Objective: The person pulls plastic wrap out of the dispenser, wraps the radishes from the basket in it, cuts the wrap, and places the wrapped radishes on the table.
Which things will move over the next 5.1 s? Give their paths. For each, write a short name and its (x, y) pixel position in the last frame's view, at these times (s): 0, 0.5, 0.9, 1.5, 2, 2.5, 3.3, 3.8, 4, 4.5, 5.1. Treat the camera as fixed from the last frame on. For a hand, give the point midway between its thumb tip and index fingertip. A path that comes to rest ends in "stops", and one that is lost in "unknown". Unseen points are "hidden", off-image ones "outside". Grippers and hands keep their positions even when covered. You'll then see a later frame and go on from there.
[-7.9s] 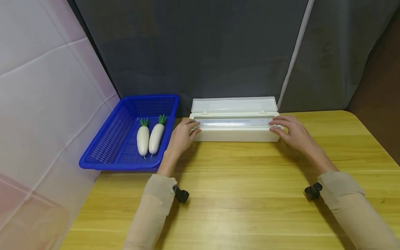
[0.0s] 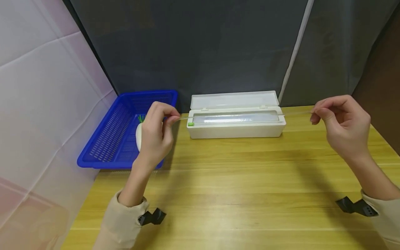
clear plastic wrap sheet: (241, 118) (242, 125) (241, 127) (243, 139) (243, 148) (240, 151) (239, 154) stops
left hand: (169, 115) (171, 126) (173, 132) (183, 151) (195, 168) (196, 177) (194, 181) (194, 186) (193, 188) (193, 189) (192, 185)
right hand: (309, 107) (306, 125) (304, 130) (300, 143) (293, 156) (286, 168) (273, 182) (275, 187) (275, 188) (268, 179) (270, 179)

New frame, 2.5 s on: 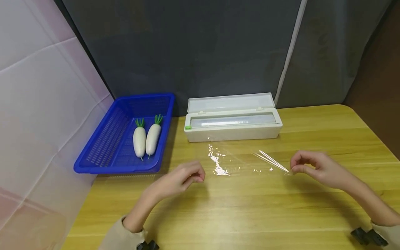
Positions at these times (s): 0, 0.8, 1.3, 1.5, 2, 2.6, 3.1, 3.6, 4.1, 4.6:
left hand: (194, 180) (192, 184) (192, 189) (191, 191) (191, 192) (190, 188) (187, 180) (183, 164) (165, 136) (149, 123)
right hand: (283, 169) (271, 183) (272, 188) (273, 189) (266, 181) (267, 180) (267, 179) (266, 178) stops

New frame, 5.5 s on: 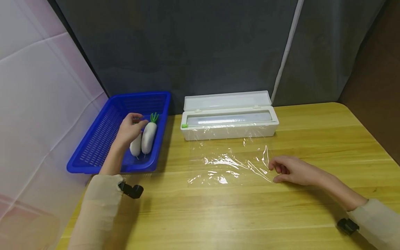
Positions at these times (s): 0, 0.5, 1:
left hand: (137, 118) (138, 122) (145, 137)

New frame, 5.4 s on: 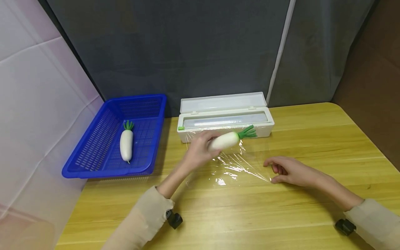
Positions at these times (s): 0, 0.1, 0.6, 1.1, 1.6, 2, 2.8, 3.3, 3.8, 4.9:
white radish with green top: (226, 141) (228, 143) (233, 149) (234, 151) (234, 153) (234, 153) (229, 151) stops
left hand: (212, 144) (214, 145) (220, 150) (221, 152) (222, 154) (222, 154) (208, 151) (200, 155) (192, 168) (181, 183)

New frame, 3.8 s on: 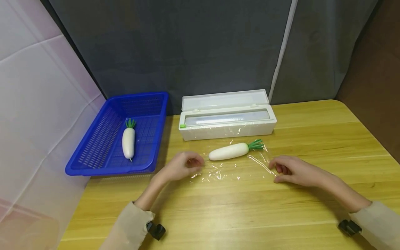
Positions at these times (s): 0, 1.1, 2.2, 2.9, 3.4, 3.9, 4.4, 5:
clear plastic wrap sheet: (231, 162) (232, 162) (232, 155) (232, 148) stops
left hand: (194, 167) (183, 181) (180, 168) (179, 151) (179, 145) (179, 142) (180, 141) (182, 148)
right hand: (261, 174) (266, 175) (268, 160) (270, 144) (265, 135) (264, 131) (262, 133) (261, 139)

